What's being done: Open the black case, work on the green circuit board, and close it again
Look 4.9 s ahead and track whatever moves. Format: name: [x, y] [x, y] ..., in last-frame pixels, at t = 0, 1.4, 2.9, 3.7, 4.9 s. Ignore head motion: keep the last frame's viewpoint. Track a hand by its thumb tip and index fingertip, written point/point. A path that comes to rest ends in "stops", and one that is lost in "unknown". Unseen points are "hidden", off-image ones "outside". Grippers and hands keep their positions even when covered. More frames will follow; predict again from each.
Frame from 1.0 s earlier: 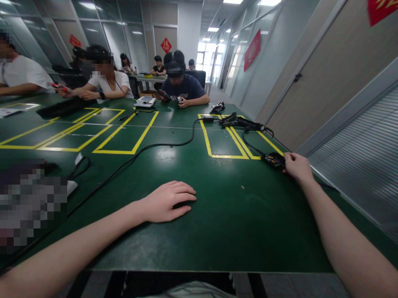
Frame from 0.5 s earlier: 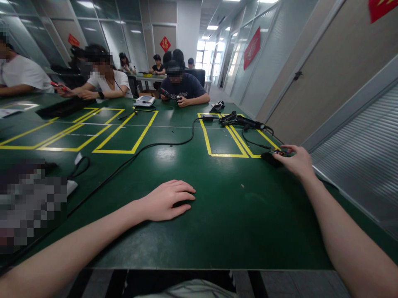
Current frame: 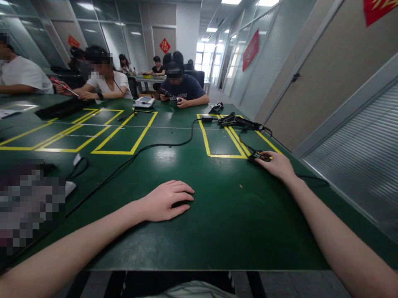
black case bottom half: hidden [195, 215] [190, 207] [194, 211] [194, 206]
left hand: [189, 207]/[195, 203] [188, 198]/[188, 192] [181, 194]/[185, 188] [175, 189]/[176, 187] [180, 203]/[181, 178]

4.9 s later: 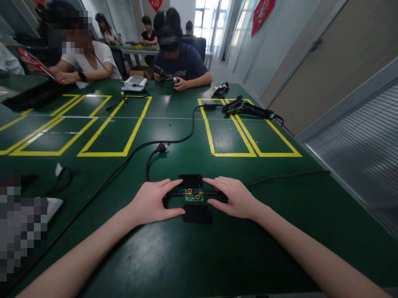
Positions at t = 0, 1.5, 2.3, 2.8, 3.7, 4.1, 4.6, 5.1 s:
green circuit board with black power cord: [194, 195] [195, 193] [192, 211] [190, 219] [195, 207] stops
black case bottom half: [197, 214] [193, 213] [193, 213] [191, 222] [196, 209] stops
left hand: [183, 209]/[182, 180] [171, 191]/[173, 193] [171, 211]/[166, 212] [168, 215]/[164, 214] [179, 208]/[169, 215] [181, 203]/[175, 208] [179, 199]/[185, 184] [179, 199]/[189, 181]
right hand: [207, 200]/[201, 181] [213, 192]/[211, 193] [211, 210]/[209, 210] [209, 218]/[211, 220] [210, 198]/[210, 204] [211, 198]/[207, 194] [210, 196]/[202, 179] [210, 196]/[198, 177]

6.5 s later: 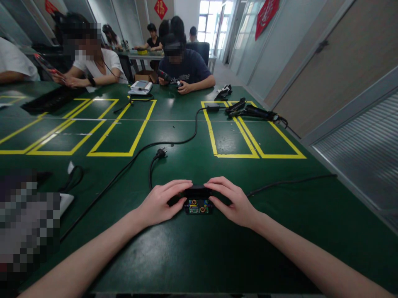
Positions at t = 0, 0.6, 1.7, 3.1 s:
black case lid: [198, 191] [199, 206] [199, 202] [200, 199]
left hand: [182, 198]/[194, 186] [191, 218]/[198, 201] [195, 209]/[199, 196] [199, 209]/[196, 194]
right hand: [212, 196]/[201, 187] [208, 215]/[200, 207] [203, 212]/[197, 197] [204, 208]/[203, 201]

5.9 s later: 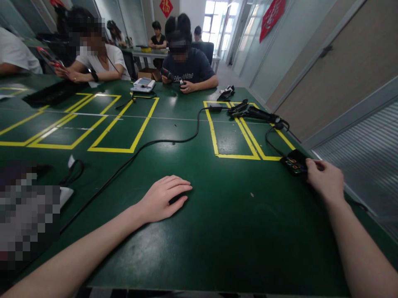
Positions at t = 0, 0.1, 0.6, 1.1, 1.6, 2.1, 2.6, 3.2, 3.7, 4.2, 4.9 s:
green circuit board with black power cord: [296, 166] [297, 166] [292, 163] [301, 164] [213, 215] [214, 209] [213, 208] [203, 198] [200, 201] [201, 199] [203, 216]
black case bottom half: [292, 170] [293, 170] [289, 167] [287, 165] [212, 231] [211, 226] [209, 225] [204, 218] stops
black case lid: [298, 157] [298, 157] [293, 156] [292, 156] [204, 201] [206, 190] [204, 191] [201, 184] stops
left hand: [186, 197]/[193, 191] [186, 197]/[193, 191] [187, 197]/[193, 191] [187, 198]/[192, 194] [201, 227]/[201, 202] [200, 224]/[205, 191] [197, 221]/[203, 191] [191, 212]/[197, 188] [190, 212]/[196, 189] [185, 198]/[188, 195] [185, 210]/[186, 212]
right hand: [305, 161]/[305, 163] [306, 162]/[306, 163] [298, 160]/[303, 159] [291, 162]/[297, 162] [214, 218]/[203, 206] [213, 216]/[206, 201] [227, 207]/[230, 205] [219, 199]/[219, 200] [216, 202]/[217, 204] [217, 199]/[218, 200] [221, 213]/[222, 214]

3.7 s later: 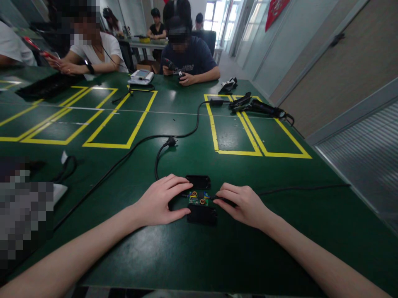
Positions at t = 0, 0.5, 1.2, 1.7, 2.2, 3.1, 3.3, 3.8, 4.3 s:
green circuit board with black power cord: [198, 198] [199, 196] [201, 214] [200, 206] [201, 203] stops
black case bottom half: [201, 215] [201, 215] [201, 215] [200, 210] [201, 205] stops
left hand: [188, 209]/[194, 187] [183, 195]/[186, 192] [182, 207]/[184, 210] [183, 203]/[184, 204] [184, 202]/[185, 203] [185, 204]/[189, 203] [186, 203]/[187, 206] [187, 200]/[189, 203] [187, 200]/[190, 182]
right hand: [215, 200]/[216, 201] [216, 197]/[217, 198] [220, 211]/[221, 211] [217, 205]/[215, 204] [217, 202]/[215, 202] [214, 210]/[215, 207] [214, 211]/[216, 208] [213, 209]/[215, 207] [219, 199]/[214, 192]

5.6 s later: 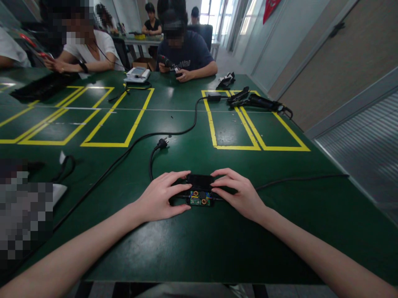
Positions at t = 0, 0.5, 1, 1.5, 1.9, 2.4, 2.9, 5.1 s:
black case lid: [200, 181] [202, 183] [201, 183] [201, 183] [202, 187] [201, 195] [202, 197] hidden
left hand: [187, 205]/[192, 188] [187, 202]/[197, 176] [187, 205]/[198, 174] [186, 205]/[196, 172] [187, 206]/[198, 178] [190, 204]/[195, 193] [194, 207]/[202, 189] [184, 194]/[195, 184]
right hand: [213, 187]/[210, 188] [214, 186]/[214, 190] [214, 188]/[209, 177] [214, 188]/[208, 182] [213, 192]/[207, 185] [210, 204]/[205, 195] [209, 204]/[202, 195] unknown

